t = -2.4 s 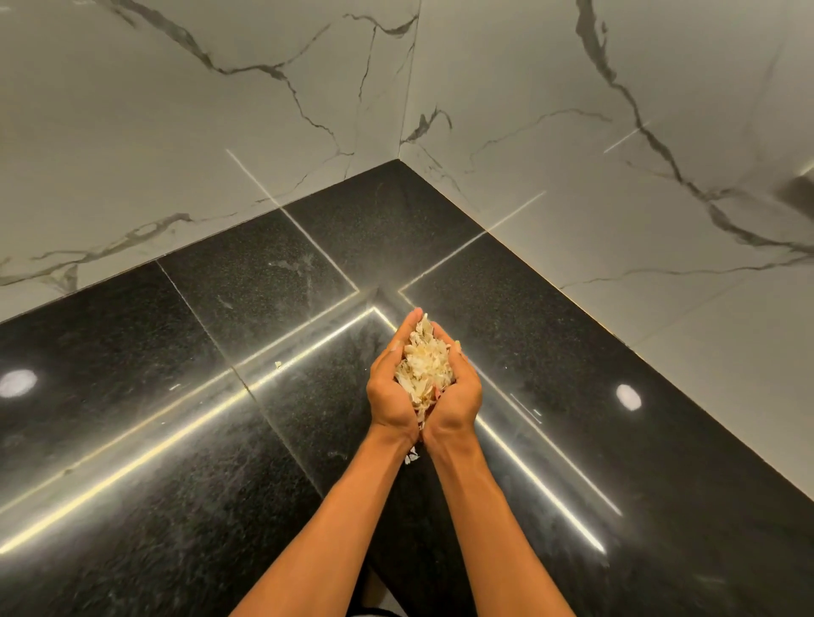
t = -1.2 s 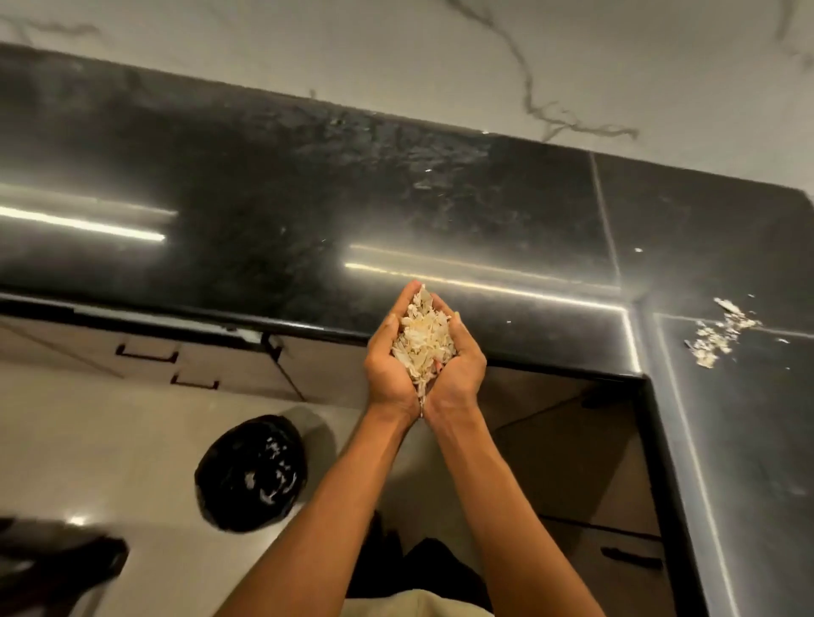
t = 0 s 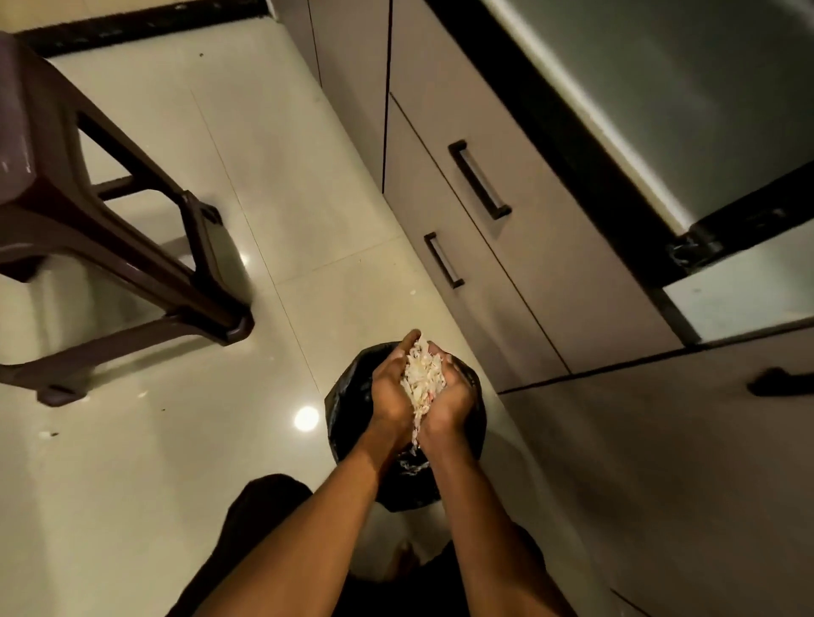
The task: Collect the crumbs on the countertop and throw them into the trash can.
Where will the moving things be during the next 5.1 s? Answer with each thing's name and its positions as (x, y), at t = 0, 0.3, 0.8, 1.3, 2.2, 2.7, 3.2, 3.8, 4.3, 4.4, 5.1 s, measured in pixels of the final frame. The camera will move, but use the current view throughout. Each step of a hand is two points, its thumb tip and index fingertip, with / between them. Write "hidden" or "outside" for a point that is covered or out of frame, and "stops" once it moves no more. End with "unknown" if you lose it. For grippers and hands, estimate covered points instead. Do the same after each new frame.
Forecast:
large bunch of pale shredded crumbs: (424, 378) (407, 411) (397, 414) (397, 414) hidden hidden hidden hidden hidden hidden hidden
left hand: (412, 359)/(423, 339) (393, 383)/(402, 364) (416, 399)/(418, 385) (672, 511)/(657, 432) unknown
right hand: (437, 361)/(418, 346) (423, 382)/(416, 380) (425, 398)/(433, 380) (698, 536)/(694, 437) unknown

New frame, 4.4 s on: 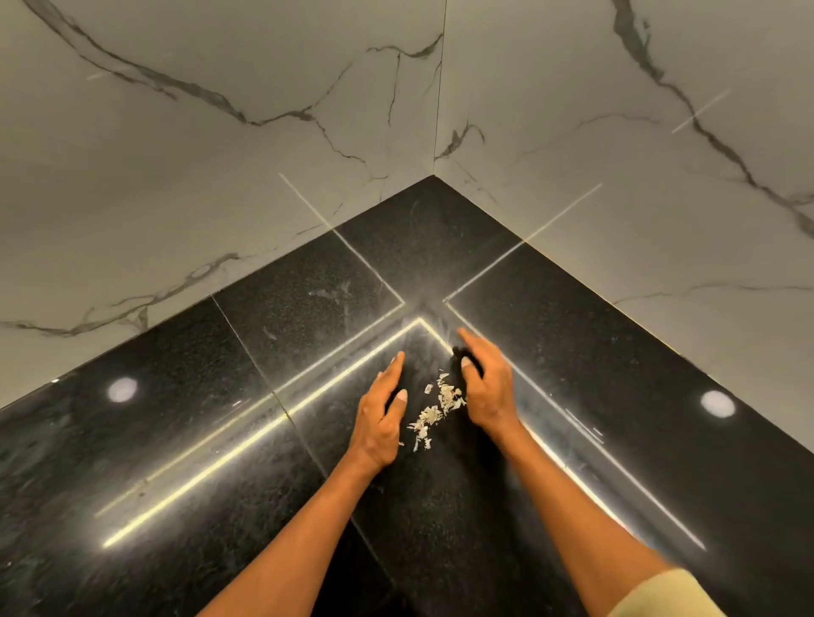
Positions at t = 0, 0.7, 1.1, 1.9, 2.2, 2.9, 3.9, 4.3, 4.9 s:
small bunch of pale shredded crumbs: (435, 411) (418, 433) (427, 458) (450, 521) (450, 521) (436, 519) (459, 522) stops
left hand: (406, 391)/(400, 358) (409, 434)/(416, 397) (417, 506)/(427, 453) (401, 522)/(406, 472) (407, 521)/(409, 473) (409, 519)/(399, 467) (447, 514)/(449, 461) (443, 523)/(443, 466) (430, 518)/(421, 461)
right hand: (466, 363)/(463, 335) (432, 433)/(423, 396) (441, 494)/(429, 452) (455, 449)/(451, 410) (439, 452)/(429, 413) (449, 511)/(420, 478) (493, 517)/(475, 469) (549, 422)/(563, 382) (502, 468)/(499, 427)

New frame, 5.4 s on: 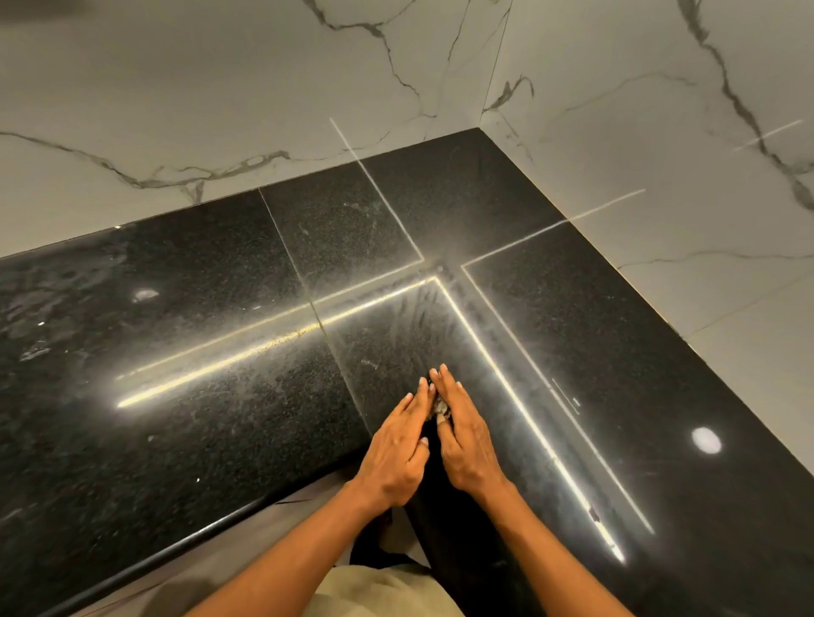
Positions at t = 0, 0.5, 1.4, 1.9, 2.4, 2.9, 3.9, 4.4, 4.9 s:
small bunch of pale shredded crumbs: (440, 410) (439, 430) (437, 436) (441, 461) (447, 489) (446, 488) (388, 547) (389, 530) (386, 526)
left hand: (425, 440)/(425, 382) (417, 468)/(414, 408) (390, 488)/(374, 449) (364, 522)/(362, 471) (360, 523)/(362, 480) (358, 519)/(368, 477) unknown
right hand: (443, 414)/(439, 372) (449, 441)/(441, 396) (449, 424)/(421, 387) (463, 458)/(427, 422) (468, 511)/(422, 483) (437, 476)/(426, 416) (384, 522)/(355, 498) (419, 513)/(395, 472) (435, 516)/(434, 463)

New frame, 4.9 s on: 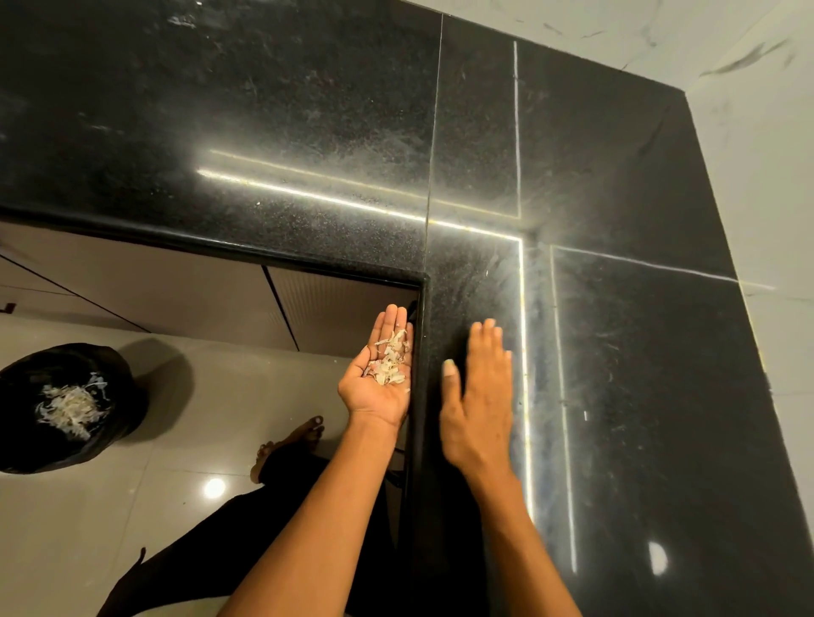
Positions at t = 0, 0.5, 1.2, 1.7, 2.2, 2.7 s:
small bunch of pale shredded crumbs: (388, 359) (390, 358) (388, 363) (372, 389) (215, 409) outside
left hand: (377, 347)/(391, 315) (378, 348)/(393, 316) (376, 350)/(395, 318) (359, 374)/(382, 341) (183, 403)/(205, 361) outside
right hand: (448, 364)/(472, 325) (481, 277)/(506, 250) (443, 369)/(465, 333) (412, 393)/(417, 357) (235, 378)/(223, 362) outside

